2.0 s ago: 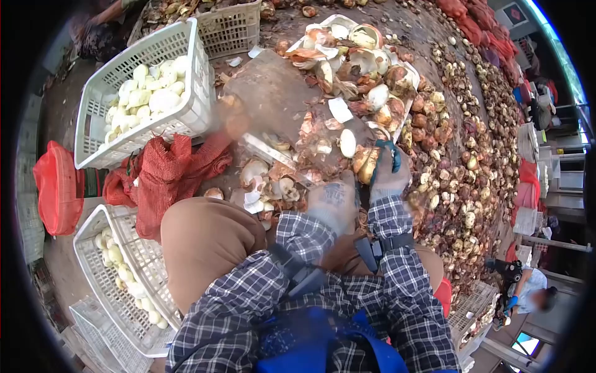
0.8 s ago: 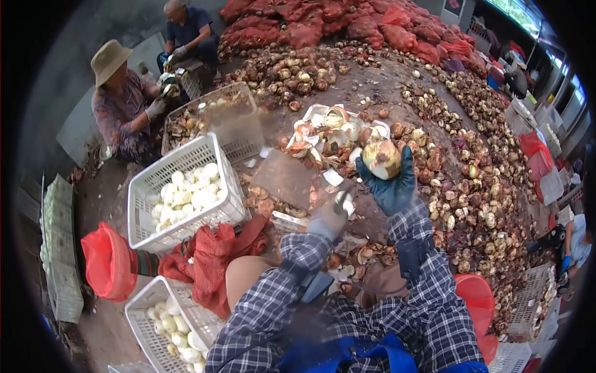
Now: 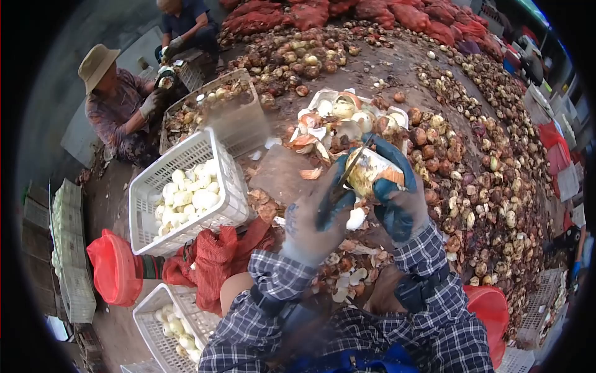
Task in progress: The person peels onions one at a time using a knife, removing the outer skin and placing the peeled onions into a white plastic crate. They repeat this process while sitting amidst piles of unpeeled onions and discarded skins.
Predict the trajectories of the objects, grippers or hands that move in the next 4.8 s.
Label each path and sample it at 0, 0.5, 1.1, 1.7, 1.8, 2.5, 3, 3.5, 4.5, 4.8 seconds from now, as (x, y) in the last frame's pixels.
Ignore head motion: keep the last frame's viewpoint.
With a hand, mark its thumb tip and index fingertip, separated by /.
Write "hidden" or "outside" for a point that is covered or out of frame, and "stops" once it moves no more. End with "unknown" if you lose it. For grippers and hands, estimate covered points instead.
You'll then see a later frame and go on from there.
knife with wooden handle: (345, 177) (353, 206) (355, 217) (358, 204) (357, 205) (344, 200) (343, 198) (312, 174) (300, 172) (329, 197)
large yellowish onion: (374, 174) (383, 183) (408, 160) (384, 173) (384, 173) (379, 174) (376, 176) (364, 186) (357, 184) (370, 173)
left hand: (341, 205)/(335, 167) (345, 231)/(346, 206) (350, 242)/(351, 215) (335, 228)/(334, 193) (334, 228)/(332, 194) (326, 218)/(321, 195) (330, 223)/(325, 192) (331, 191)/(324, 179) (313, 179)/(297, 161) (329, 207)/(320, 180)
right hand: (378, 178)/(374, 146) (381, 211)/(383, 145) (444, 174)/(408, 134) (411, 168)/(384, 155) (412, 166)/(384, 154) (396, 181)/(382, 167) (397, 181)/(381, 168) (375, 186)/(360, 163) (369, 189)/(354, 160) (378, 179)/(371, 152)

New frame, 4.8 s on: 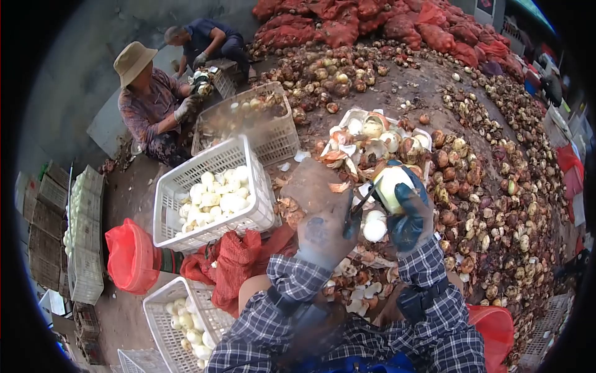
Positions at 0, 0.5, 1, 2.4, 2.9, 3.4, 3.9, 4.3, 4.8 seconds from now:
knife with wooden handle: (358, 207) (341, 203) (330, 189) (380, 213) (352, 202) (337, 185) (329, 202) (298, 183) (380, 209)
large yellowish onion: (395, 188) (388, 201) (417, 186) (417, 188) (411, 195) (383, 208) (371, 199) (383, 206) (405, 191)
left hand: (356, 216)/(351, 191) (347, 216)/(346, 194) (353, 204)/(353, 190) (375, 234)/(373, 207) (355, 223)/(361, 208) (356, 198)/(355, 193) (349, 204)/(334, 182) (331, 188)/(322, 172) (362, 221)/(364, 188)
right hand: (402, 194)/(396, 169) (378, 213)/(386, 169) (443, 178)/(411, 162) (417, 200)/(429, 159) (421, 198)/(411, 164) (383, 217)/(384, 177) (360, 212)/(381, 179) (391, 207)/(382, 179) (427, 188)/(408, 175)

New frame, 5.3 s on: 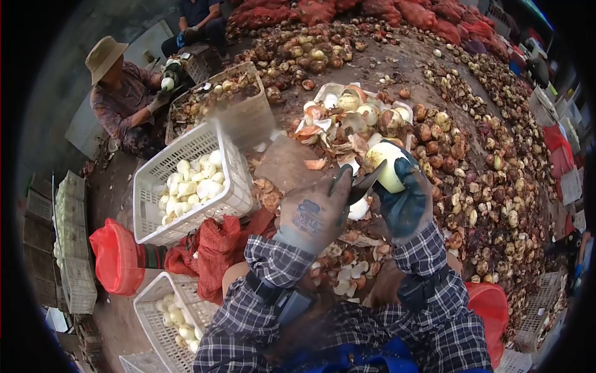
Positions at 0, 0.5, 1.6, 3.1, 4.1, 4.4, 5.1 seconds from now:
knife with wooden handle: (359, 188) (333, 188) (349, 195) (334, 189) (333, 190) (337, 189) (368, 231)
large yellowish onion: (387, 167) (401, 164) (484, 324) hidden hidden hidden hidden
brown-skinned onion: hidden hidden hidden hidden (451, 169) (418, 168) (398, 203)
left hand: (342, 204)/(346, 168) (337, 197)/(330, 179) (359, 204)/(355, 207) (346, 193)/(342, 199) (344, 196)/(344, 199) (350, 195)/(349, 200) (367, 251)/(363, 231)
right hand: (405, 171)/(393, 149) (431, 154)/(391, 138) (483, 321)/(490, 314) (430, 229)/(437, 219) (464, 170)/(452, 159) (417, 152)/(412, 158) (398, 214)/(397, 189)

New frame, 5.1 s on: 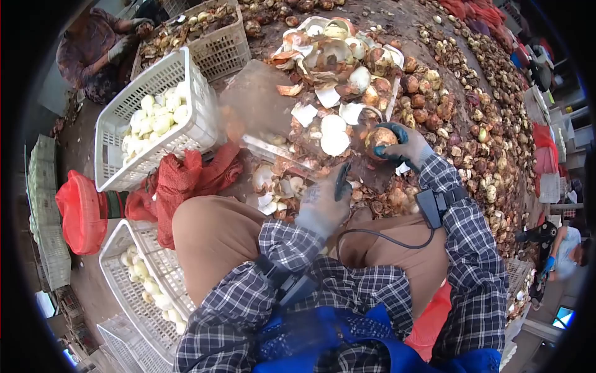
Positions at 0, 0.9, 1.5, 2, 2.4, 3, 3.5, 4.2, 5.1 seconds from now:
knife with wooden handle: (346, 168) (357, 158) (361, 158) (357, 157) hidden hidden hidden (354, 156) (354, 153)
brown-skinned onion: (381, 144) (374, 142) (373, 140) (369, 141) (371, 136) (368, 143) (371, 141) (368, 140) (366, 140)
left hand: (344, 191)/(340, 168) (353, 175)/(345, 153) (355, 178)/(345, 153) (355, 173)/(348, 152) (353, 158)/(347, 149) (340, 187)/(333, 172) (335, 166)/(327, 159) (349, 175)/(342, 158) (354, 179)/(340, 158)
right hand: (380, 154)/(381, 129) (371, 162)/(379, 125) (370, 160)/(378, 124) (370, 161)/(378, 125) (368, 157)/(379, 125) (367, 138)/(383, 139) (370, 145)/(372, 116) (367, 159)/(379, 119) (365, 160)/(376, 121)

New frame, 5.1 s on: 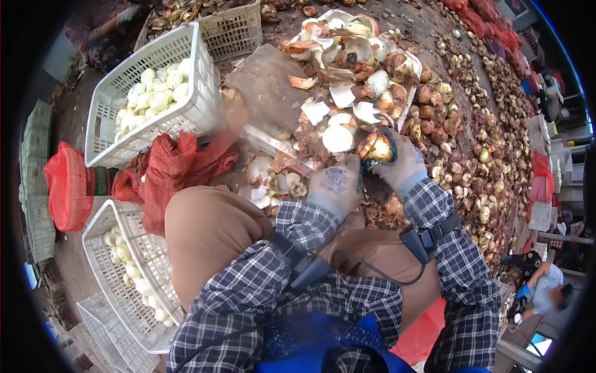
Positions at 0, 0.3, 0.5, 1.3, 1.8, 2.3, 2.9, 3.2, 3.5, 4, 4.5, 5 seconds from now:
knife with wooden handle: (363, 160) (364, 155) (363, 150) (354, 135) (343, 118) (388, 170) (378, 177) (395, 165) (394, 157) (386, 142) (389, 163) (371, 148)
brown-skinned onion: (376, 148) (378, 148) (377, 147) (385, 143) (422, 136) (439, 142) (442, 132) (430, 128) (428, 127) (435, 127) (427, 129) (435, 129)
left hand: (359, 188)/(347, 164) (355, 184)/(348, 161) (355, 177)/(348, 159) (348, 192)/(333, 164) (358, 140)/(358, 131) (364, 206)/(375, 170) (355, 209)/(366, 175) (370, 201)/(381, 157) (358, 174)/(378, 131) (356, 174)/(370, 130) (355, 195)/(379, 141) (364, 193)/(371, 134)
right hand: (373, 168)/(390, 130) (372, 169)/(390, 131) (371, 167)/(392, 130) (374, 154)/(394, 129) (446, 157)/(417, 110) (454, 184)/(434, 98) (456, 160)/(437, 119) (430, 150)/(432, 116) (445, 146)/(428, 117) (442, 141)/(444, 107) (438, 145)/(432, 107) (426, 156)/(443, 101)

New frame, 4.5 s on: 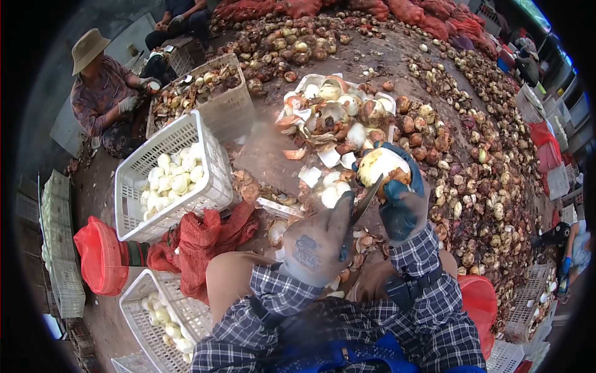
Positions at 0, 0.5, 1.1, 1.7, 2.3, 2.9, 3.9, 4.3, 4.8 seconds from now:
knife with wooden handle: (360, 207) (343, 201) (344, 198) (358, 208) (345, 201) (344, 200) (303, 169) (313, 180) (347, 201)
brown-skinned onion: (384, 172) (380, 174) (373, 176) (371, 177) (376, 181) (377, 182) (343, 192) (363, 182) (377, 175)
left hand: (342, 237)/(346, 194) (347, 234)/(339, 191) (334, 228)/(334, 191) (334, 230)/(338, 194) (331, 228)/(331, 185) (328, 221)/(331, 184) (319, 194)/(310, 185) (321, 191)/(308, 178) (329, 216)/(324, 183)
right hand: (391, 182)/(387, 150) (370, 198)/(388, 146) (366, 187)/(377, 154) (393, 165)/(369, 157) (398, 170)/(375, 162) (399, 169)/(372, 164) (350, 197)/(342, 178) (385, 183)/(361, 165) (399, 171)/(378, 161)

